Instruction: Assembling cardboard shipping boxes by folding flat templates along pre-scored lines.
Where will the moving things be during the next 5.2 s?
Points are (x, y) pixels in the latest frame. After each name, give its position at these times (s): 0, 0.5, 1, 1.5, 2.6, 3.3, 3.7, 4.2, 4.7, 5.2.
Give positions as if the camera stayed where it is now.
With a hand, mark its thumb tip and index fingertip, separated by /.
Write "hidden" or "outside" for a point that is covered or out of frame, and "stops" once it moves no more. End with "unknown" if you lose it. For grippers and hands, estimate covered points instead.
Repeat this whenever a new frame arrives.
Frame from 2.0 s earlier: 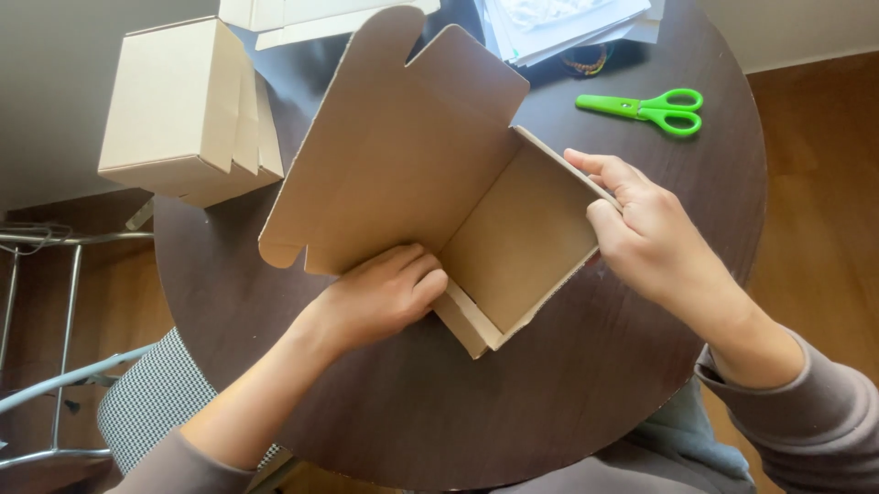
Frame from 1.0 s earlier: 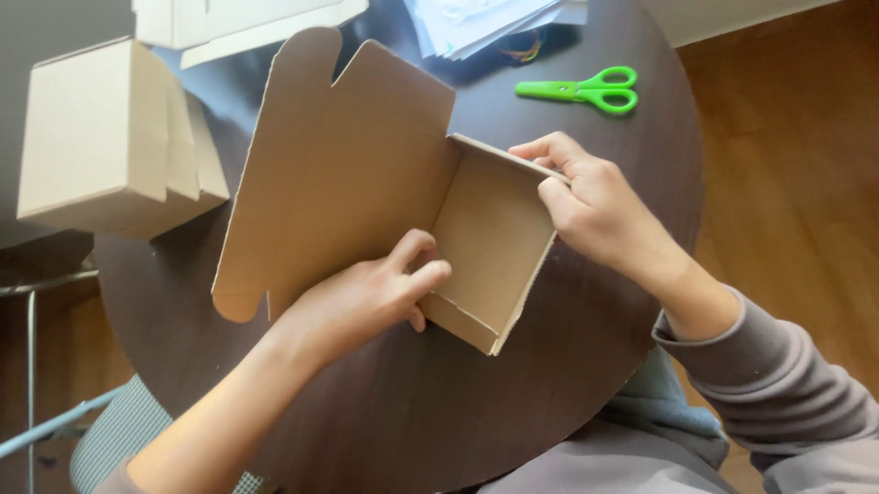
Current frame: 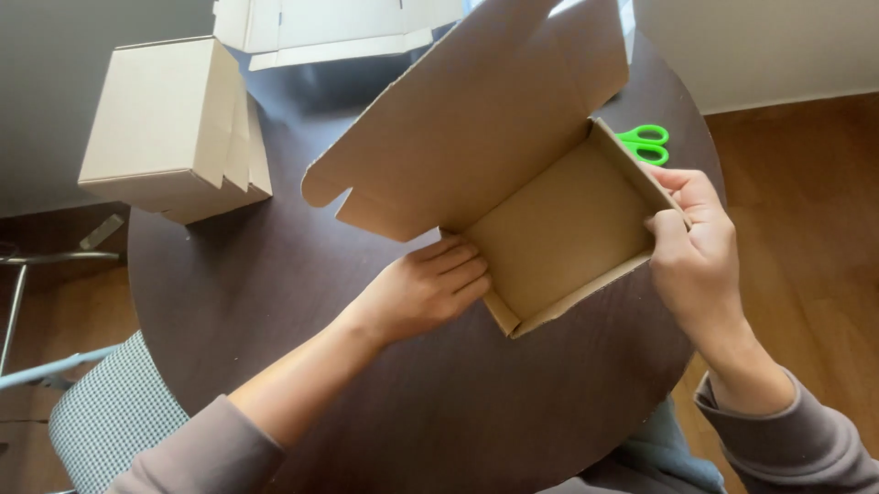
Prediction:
brown cardboard mailer box: (538, 213) (528, 182) (492, 153) (469, 154) (464, 159) (471, 158) (463, 166) (463, 174) stops
left hand: (489, 284)/(476, 281) (464, 239)/(456, 237) (438, 193)/(433, 180) (409, 190)/(414, 165) (399, 182)/(359, 118) (398, 174)/(388, 127) (395, 183)/(393, 152) (387, 176)/(390, 159) (387, 174)/(380, 147) (401, 164)/(396, 140)
right hand: (657, 215)/(638, 177) (631, 173)/(609, 141) (575, 175)/(571, 153) (540, 203)/(553, 157) (531, 140)/(552, 107) (523, 137)/(522, 102) (514, 134)/(525, 115) (498, 150)/(527, 123) (510, 136)/(516, 119) (526, 138)/(522, 150)

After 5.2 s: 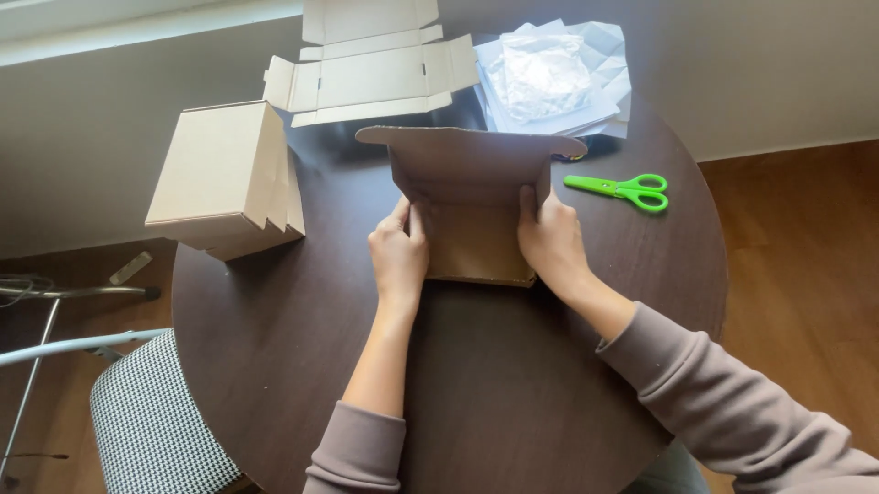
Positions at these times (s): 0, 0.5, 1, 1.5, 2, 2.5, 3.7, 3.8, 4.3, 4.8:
brown cardboard mailer box: (472, 217) (468, 233) (469, 245) (476, 243) (459, 217) (456, 214) (458, 212) (457, 212) (453, 213) (449, 217)
left hand: (420, 208)/(416, 186) (401, 227)/(398, 194) (427, 268)/(424, 205) (444, 275)/(418, 213) (409, 220)/(359, 200) (402, 219)/(364, 204) (398, 213)/(357, 198) (399, 212)/(359, 198) (356, 216)/(362, 197) (401, 251)/(387, 219)
right hand: (533, 185)/(529, 195) (502, 250)/(526, 182) (522, 314)/(516, 217) (531, 246)/(517, 199) (531, 205)/(558, 146) (519, 211)/(534, 166) (512, 201)/(533, 173) (511, 202)/(541, 161) (514, 202)/(538, 148) (511, 209)/(524, 179)

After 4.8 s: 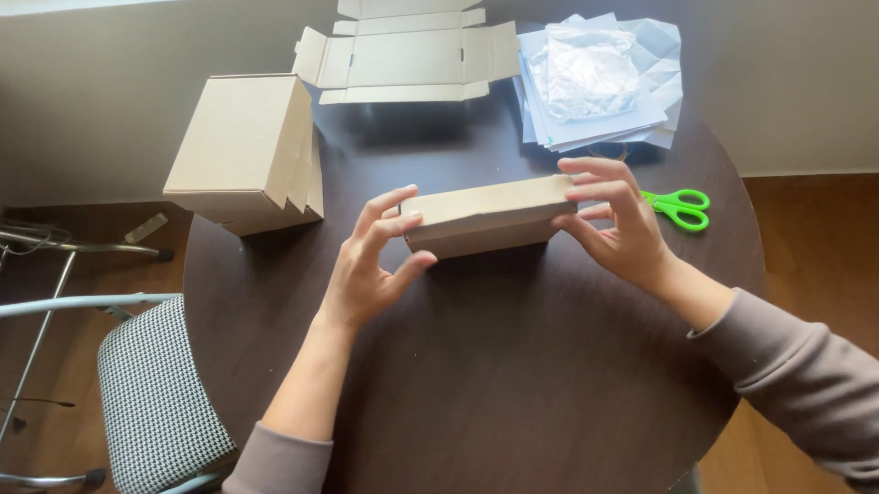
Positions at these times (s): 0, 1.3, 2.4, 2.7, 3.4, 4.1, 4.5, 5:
brown cardboard mailer box: (486, 220) (489, 212) (482, 234) (490, 235) (519, 240) (537, 241) (547, 229) (409, 192)
stack of closed cardboard boxes: (247, 154) (247, 154) (247, 154) (247, 154) (247, 154) (259, 158) (339, 215) (412, 263)
left hand: (433, 251)/(422, 215) (460, 244)/(470, 179) (378, 251)/(377, 214) (476, 283)/(431, 201) (435, 219)/(425, 193) (221, 157)/(227, 151) (286, 211)/(311, 202) (230, 253)/(281, 230)
right hand: (553, 217)/(571, 187) (539, 238)/(532, 161) (566, 225)/(572, 157) (519, 261)/(543, 176) (552, 220)/(555, 180) (602, 194)/(589, 176) (619, 154)/(600, 135) (485, 108)/(471, 110)

